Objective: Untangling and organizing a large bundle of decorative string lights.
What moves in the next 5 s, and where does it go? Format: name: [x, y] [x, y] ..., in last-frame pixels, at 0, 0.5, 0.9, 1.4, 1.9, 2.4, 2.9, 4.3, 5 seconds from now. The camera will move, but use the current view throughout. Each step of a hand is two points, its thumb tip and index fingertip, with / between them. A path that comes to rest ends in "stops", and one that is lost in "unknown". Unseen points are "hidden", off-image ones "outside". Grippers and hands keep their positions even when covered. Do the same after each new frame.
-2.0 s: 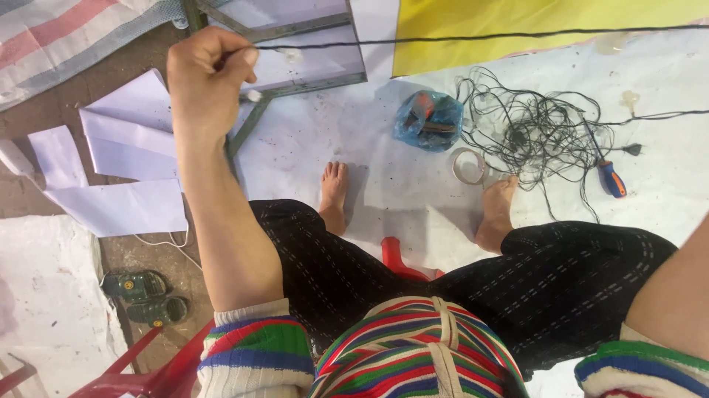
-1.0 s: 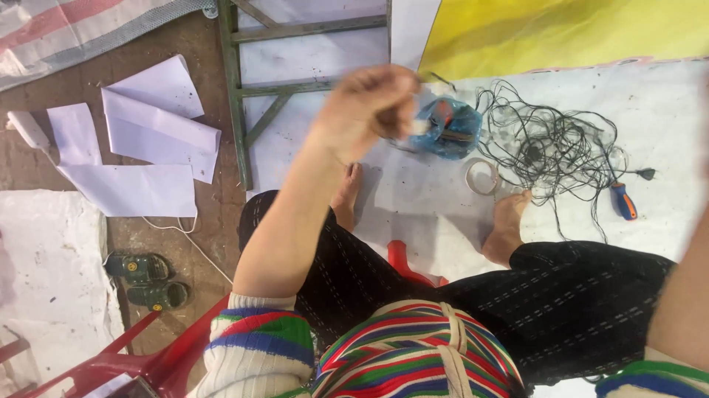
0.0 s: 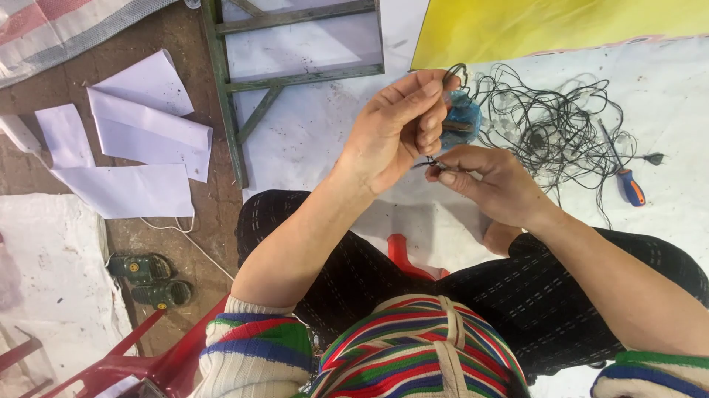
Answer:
black string lights with small white bulbs: [434, 155] [458, 117] [457, 111] [462, 112] [471, 114] [447, 119] [455, 120] [406, 136] [434, 137]
left hand: [437, 86]/[455, 88] [458, 122]/[450, 44] [458, 118]/[430, 34] [468, 123]/[443, 41] [467, 126]/[450, 40] [449, 100]/[433, 29] [438, 118]/[452, 90] [177, 118]/[170, 113] [378, 102]/[380, 119]
right hand: [440, 175]/[430, 178] [465, 160]/[467, 138] [462, 151]/[490, 121] [465, 136]/[477, 127] [502, 124]/[499, 122] [470, 151]/[467, 144] [477, 143]/[475, 120] [606, 135]/[612, 122] [504, 199]/[484, 167]

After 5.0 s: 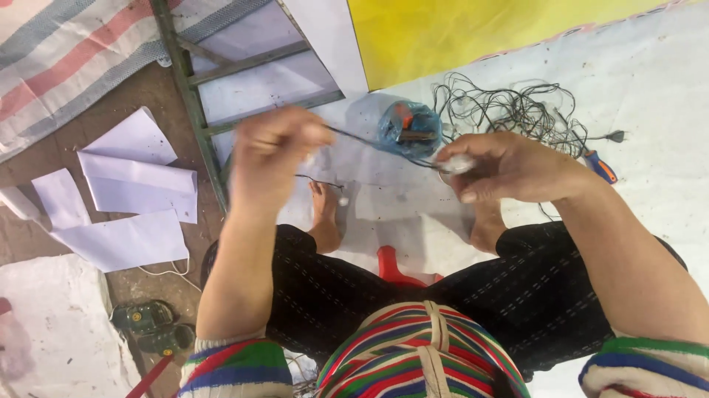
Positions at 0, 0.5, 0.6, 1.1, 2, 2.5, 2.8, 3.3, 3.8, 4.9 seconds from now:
black string lights with small white bulbs: [382, 147] [344, 130] [347, 131] [301, 113] [281, 120] [294, 133] [341, 135] [425, 157] [348, 135] [413, 146]
left hand: [317, 123]/[325, 138] [173, 126]/[204, 122] [189, 124]/[218, 122] [53, 94]/[77, 102] [15, 110]/[43, 115] [47, 127]/[71, 133] [178, 104]/[171, 97] [386, 146]/[391, 159] [214, 101]/[229, 98] [283, 111]/[255, 63]
right hand: [464, 194]/[441, 167] [520, 155]/[503, 138] [524, 156]/[513, 137] [527, 142]/[513, 134] [531, 131]/[516, 124] [537, 133]/[523, 132] [505, 145]/[493, 141] [482, 181]/[472, 187] [495, 175]/[475, 175] [477, 162]/[462, 167]

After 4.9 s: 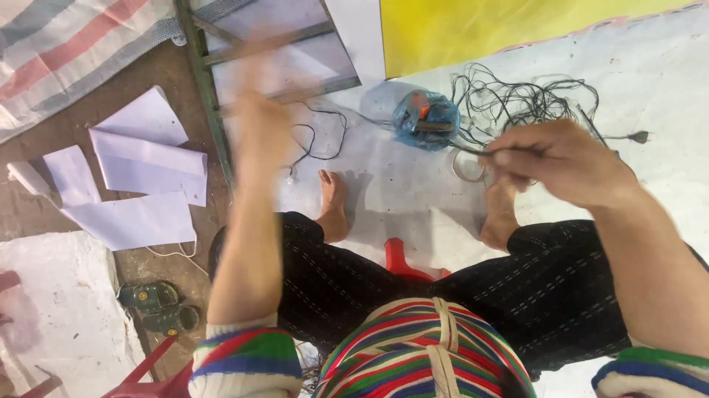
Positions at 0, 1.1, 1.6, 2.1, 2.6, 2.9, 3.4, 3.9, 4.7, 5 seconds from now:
black string lights with small white bulbs: [432, 138] [386, 124] [444, 138] [464, 176] [445, 162] [448, 163] [447, 171] [447, 161] [450, 176] [450, 165]
left hand: [301, 95]/[276, 43] [268, 97]/[293, 103] [301, 99]/[307, 76] [446, 176]/[442, 183] [389, 159]/[391, 158] [393, 163]/[398, 153] [397, 161]/[393, 165] [397, 147]/[387, 154] [449, 198]/[444, 164] [426, 172]/[426, 173]
right hand: [499, 157]/[483, 161] [521, 168]/[504, 168] [522, 163]/[508, 151] [503, 182]/[485, 176] [525, 174]/[509, 170] [520, 173]/[505, 167] [515, 174]/[505, 165] [510, 167]/[505, 159] [470, 180]/[462, 175] [491, 175]/[479, 164]

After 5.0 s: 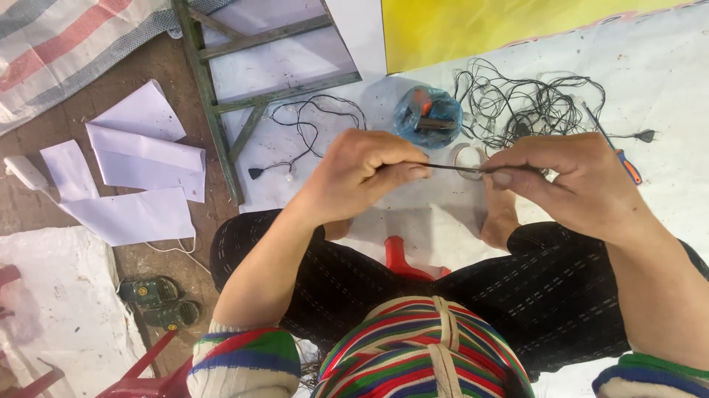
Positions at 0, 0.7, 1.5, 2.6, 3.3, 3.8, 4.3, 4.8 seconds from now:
black string lights with small white bulbs: [454, 168] [433, 165] [359, 118] [452, 166] [452, 166] [434, 152] [389, 129] [451, 153]
left hand: [430, 176]/[429, 176] [375, 151]/[383, 156] [182, 74]/[198, 95] [400, 166]/[401, 175] [395, 171]/[398, 168] [358, 145]/[363, 141] [260, 95]/[266, 96] [370, 144]/[382, 110]
right hand: [496, 178]/[484, 167] [497, 191]/[486, 179] [541, 159]/[529, 152] [537, 180]/[516, 169] [533, 175]/[520, 168] [551, 160]/[532, 157] [545, 162]/[529, 157] [525, 169]/[504, 160]

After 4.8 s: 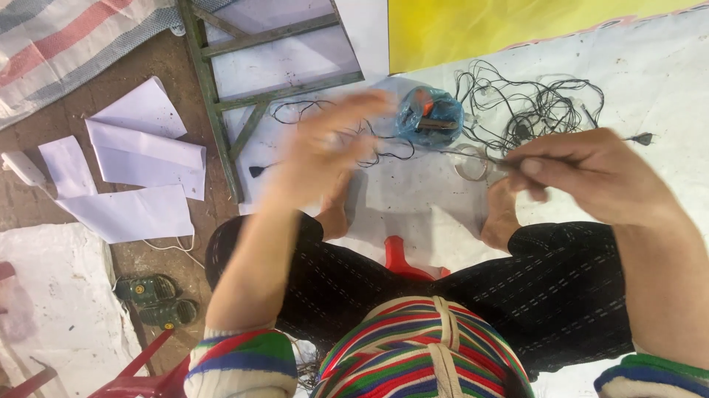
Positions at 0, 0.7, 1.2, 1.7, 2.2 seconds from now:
black string lights with small white bulbs: [454, 153] [462, 172] [439, 154] [425, 140] [469, 173]
left hand: [375, 142]/[388, 107] [434, 150]/[429, 163] [372, 120]/[366, 135] [335, 100]/[328, 121] [452, 178]/[456, 153]
right hand: [527, 169]/[506, 160] [513, 185]/[490, 176] [541, 179]/[518, 166] [551, 164]/[528, 161] [502, 175]/[486, 176]

